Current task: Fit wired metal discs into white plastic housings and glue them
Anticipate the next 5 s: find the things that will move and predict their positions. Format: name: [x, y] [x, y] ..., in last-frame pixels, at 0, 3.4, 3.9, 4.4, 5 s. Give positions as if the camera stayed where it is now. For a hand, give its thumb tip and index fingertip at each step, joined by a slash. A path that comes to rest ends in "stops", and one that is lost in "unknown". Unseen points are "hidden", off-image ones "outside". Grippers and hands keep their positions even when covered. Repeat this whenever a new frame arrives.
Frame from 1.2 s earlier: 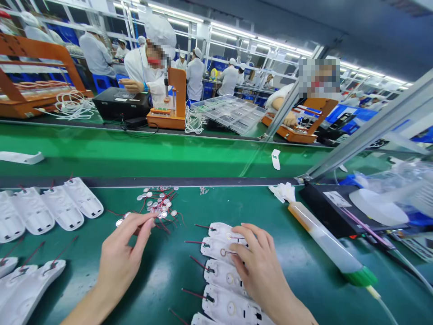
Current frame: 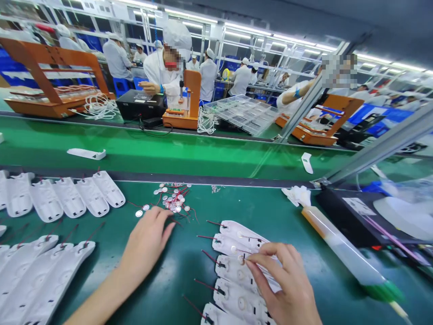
row of white housings with discs: [240, 275] [261, 270] [243, 289] [243, 289] [246, 283]
right hand: [254, 259]/[249, 258] [282, 280]/[278, 287] [263, 303]/[257, 312] [261, 306]/[254, 312] outside/[251, 290]

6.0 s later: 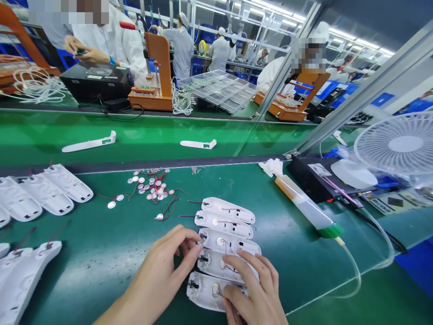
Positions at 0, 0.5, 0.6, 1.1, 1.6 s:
left hand: [198, 244]/[202, 245] [198, 310]/[214, 279] [197, 302]/[213, 279] [198, 299]/[212, 281] [205, 305]/[217, 264]
right hand: [228, 284]/[228, 297] [229, 286]/[228, 299] [230, 286]/[228, 298] [225, 286]/[224, 295] [245, 282]/[234, 276]

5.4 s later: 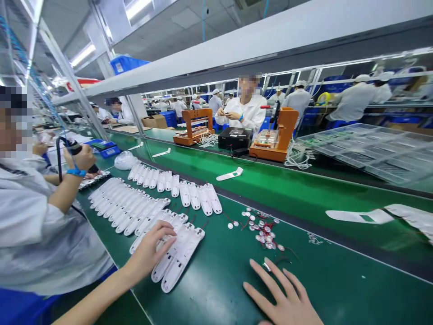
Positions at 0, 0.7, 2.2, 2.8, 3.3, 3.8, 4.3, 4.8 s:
set of five white plastic housings: [169, 248] [153, 240] outside outside outside outside outside outside
set of six white plastic housings: [139, 215] [137, 214] outside [278, 307] [267, 301] [289, 302] stops
left hand: [175, 237]/[177, 237] [133, 205]/[134, 197] outside/[266, 281] outside outside [299, 269]/[317, 261] [272, 238]/[276, 237] [325, 277]/[331, 279]
right hand: [247, 305]/[237, 276] [151, 251]/[163, 228] outside outside outside outside [345, 260]/[335, 251] [347, 262]/[341, 263]

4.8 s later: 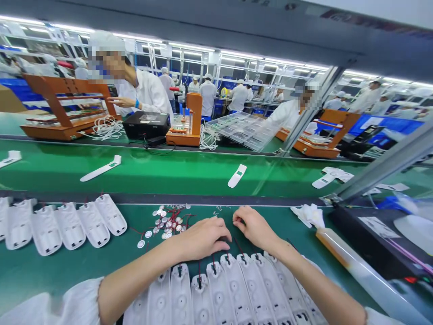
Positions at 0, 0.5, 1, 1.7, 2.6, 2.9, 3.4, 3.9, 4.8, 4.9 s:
left hand: [226, 246]/[230, 244] [212, 223]/[212, 228] [238, 256]/[241, 256] [245, 290]/[235, 298] [196, 216]/[199, 220] [202, 212]/[201, 216] [207, 209]/[204, 208] [197, 213]/[196, 215] [184, 213]/[181, 206] [194, 226]/[190, 222]
right hand: [238, 221]/[235, 224] [244, 217]/[245, 221] [249, 252]/[242, 256] [263, 299]/[245, 304] [296, 307]/[288, 310] outside outside outside [265, 308]/[247, 314] [254, 297]/[239, 301]

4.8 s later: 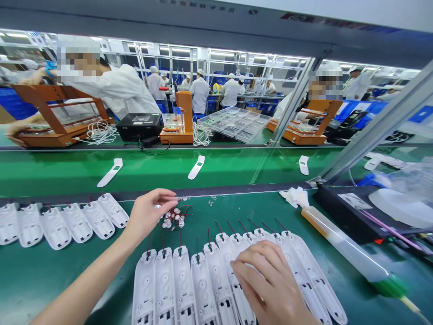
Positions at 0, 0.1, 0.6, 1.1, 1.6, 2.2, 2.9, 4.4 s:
left hand: [179, 202]/[176, 197] [188, 211]/[184, 208] [212, 241]/[215, 237] [169, 197]/[171, 197] [171, 196]/[170, 198] [173, 189]/[171, 190] [217, 241]/[216, 242] [206, 207]/[209, 206]
right hand: [246, 265]/[233, 271] [237, 257]/[225, 261] [232, 249]/[228, 262] [287, 286]/[284, 284] outside outside/[272, 311] [247, 265]/[233, 268] outside

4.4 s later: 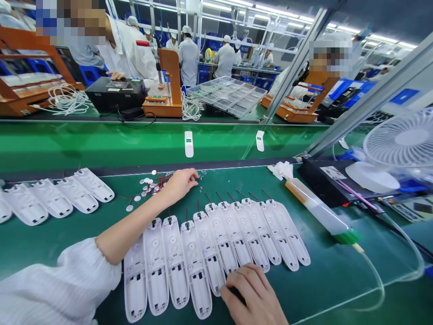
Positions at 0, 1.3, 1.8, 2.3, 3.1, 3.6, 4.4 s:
left hand: [195, 181]/[199, 180] [231, 212]/[224, 210] [199, 185]/[203, 185] [207, 175]/[201, 176] [252, 226]/[245, 226] [230, 212]/[227, 214] [200, 175]/[200, 178]
right hand: [229, 283]/[219, 290] [232, 217]/[227, 219] [282, 242]/[277, 243] [288, 268]/[272, 268] [278, 249]/[269, 247] [275, 239]/[268, 242] [299, 257]/[287, 260]

